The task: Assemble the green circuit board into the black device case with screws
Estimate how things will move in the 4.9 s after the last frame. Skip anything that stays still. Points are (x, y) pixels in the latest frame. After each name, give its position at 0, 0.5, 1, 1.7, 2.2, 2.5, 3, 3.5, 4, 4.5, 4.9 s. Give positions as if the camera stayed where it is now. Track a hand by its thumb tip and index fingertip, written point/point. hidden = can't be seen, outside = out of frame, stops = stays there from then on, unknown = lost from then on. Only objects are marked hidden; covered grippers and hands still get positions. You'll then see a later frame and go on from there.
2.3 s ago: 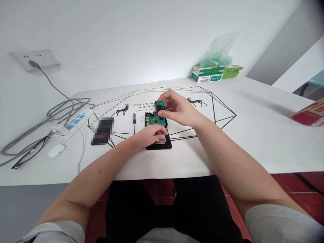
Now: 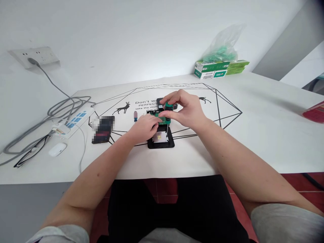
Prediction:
green and black screwdriver: (168, 116) (166, 116) (169, 116) (170, 115) (163, 115) (166, 118) (171, 113) (169, 115) (165, 116) (184, 120) (183, 115)
black case cover with label: (161, 138) (161, 138) (161, 138) (161, 138) (161, 138) (161, 138) (161, 139) (162, 139) (161, 138) (164, 135) (152, 111)
left hand: (156, 125)/(160, 126) (152, 124)/(156, 124) (152, 125)/(156, 123) (154, 127)/(158, 126) (154, 128)/(159, 127) (155, 128)/(159, 128) (162, 139)/(162, 134) (160, 142)/(161, 138) (160, 142)/(162, 138) (163, 139)/(163, 130) (150, 111)/(145, 102)
right hand: (158, 117)/(170, 108) (168, 107)/(159, 107) (157, 114)/(167, 107) (157, 114)/(169, 107) (162, 109)/(158, 109) (162, 112)/(161, 108) (156, 114)/(172, 107) (162, 112)/(171, 106) (161, 117)/(164, 109) (177, 113)/(178, 110) (153, 122)/(150, 102)

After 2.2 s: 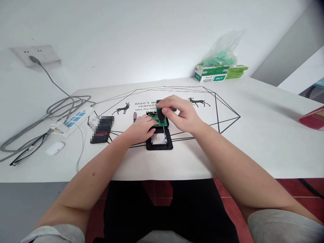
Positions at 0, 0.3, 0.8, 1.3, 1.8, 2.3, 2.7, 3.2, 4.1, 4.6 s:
green and black screwdriver: (161, 117) (164, 120) (169, 116) (168, 117) (163, 118) (183, 122) (182, 117) stops
black case cover with label: (159, 140) (159, 140) (160, 141) (160, 141) (160, 140) (163, 137) (152, 112) (156, 114) (156, 120) (156, 119)
left hand: (153, 129)/(158, 128) (154, 129)/(158, 129) (161, 140)/(161, 136) (159, 143)/(160, 139) (159, 144)/(161, 139) (161, 141)/(162, 132) (150, 112)/(145, 103) (144, 112)/(146, 106) (148, 122)/(151, 119) (145, 120)/(147, 115)
right hand: (161, 110)/(158, 111) (161, 114)/(160, 110) (156, 116)/(171, 109) (161, 114)/(171, 108) (160, 119)/(163, 111) (176, 115)/(177, 112) (152, 123)/(150, 103) (153, 130)/(150, 108) (153, 127)/(151, 115) (152, 126)/(151, 116)

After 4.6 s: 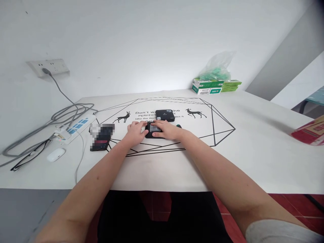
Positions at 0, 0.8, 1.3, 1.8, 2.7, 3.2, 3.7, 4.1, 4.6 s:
left hand: (144, 129)/(147, 125) (144, 124)/(147, 126) (146, 125)/(149, 127) (139, 124)/(141, 126) (151, 133)/(150, 137) (151, 133)/(149, 137) (152, 134)/(149, 137) (151, 134)/(150, 138) (141, 126)/(144, 126)

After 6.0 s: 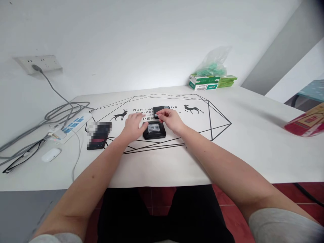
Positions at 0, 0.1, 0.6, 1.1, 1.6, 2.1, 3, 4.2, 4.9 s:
green and black screwdriver: (177, 124) (177, 124) (177, 124) (177, 124) (173, 117) (167, 108) (169, 111) (167, 112) (164, 112)
black case cover with label: (154, 128) (154, 128) (154, 129) (154, 128) (156, 131) (159, 133) stops
black case base with green circuit board: (154, 136) (154, 136) (154, 137) (154, 136) (157, 140) (160, 142) stops
left hand: (146, 123)/(146, 116) (150, 129)/(149, 123) (152, 134)/(148, 124) (152, 134)/(149, 124) (155, 143)/(152, 125) (158, 147)/(154, 126) (156, 147)/(154, 127) stops
right hand: (156, 116)/(156, 115) (159, 116)/(157, 117) (160, 123)/(159, 125) (163, 119)/(158, 121) (169, 115)/(170, 109) (165, 107)/(165, 97) (162, 108)/(170, 104) (160, 110)/(167, 105) (167, 105)/(160, 104)

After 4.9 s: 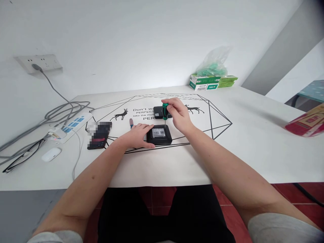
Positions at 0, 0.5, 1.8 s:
right hand: (168, 105)/(161, 103) (159, 111)/(163, 105) (164, 108)/(166, 103)

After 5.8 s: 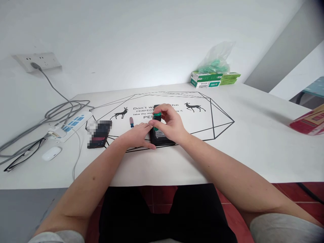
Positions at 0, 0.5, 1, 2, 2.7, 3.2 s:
green and black screwdriver: (157, 121) (154, 121) (156, 121) (155, 121) (163, 111) (160, 112)
black case cover with label: (162, 134) (162, 135) (162, 134) (162, 135) (168, 138) (168, 138)
black case base with green circuit board: (163, 144) (163, 144) (163, 144) (163, 144) (169, 148) (169, 149)
left hand: (156, 148)/(157, 125) (156, 149)/(156, 128) (157, 148)/(157, 127) (156, 149)/(157, 128) (161, 155)/(160, 132) (162, 155)/(159, 133)
right hand: (149, 122)/(154, 114) (149, 124)/(147, 115) (151, 121)/(153, 114) (153, 123)/(154, 113) (159, 111)/(164, 103) (158, 114)/(160, 103)

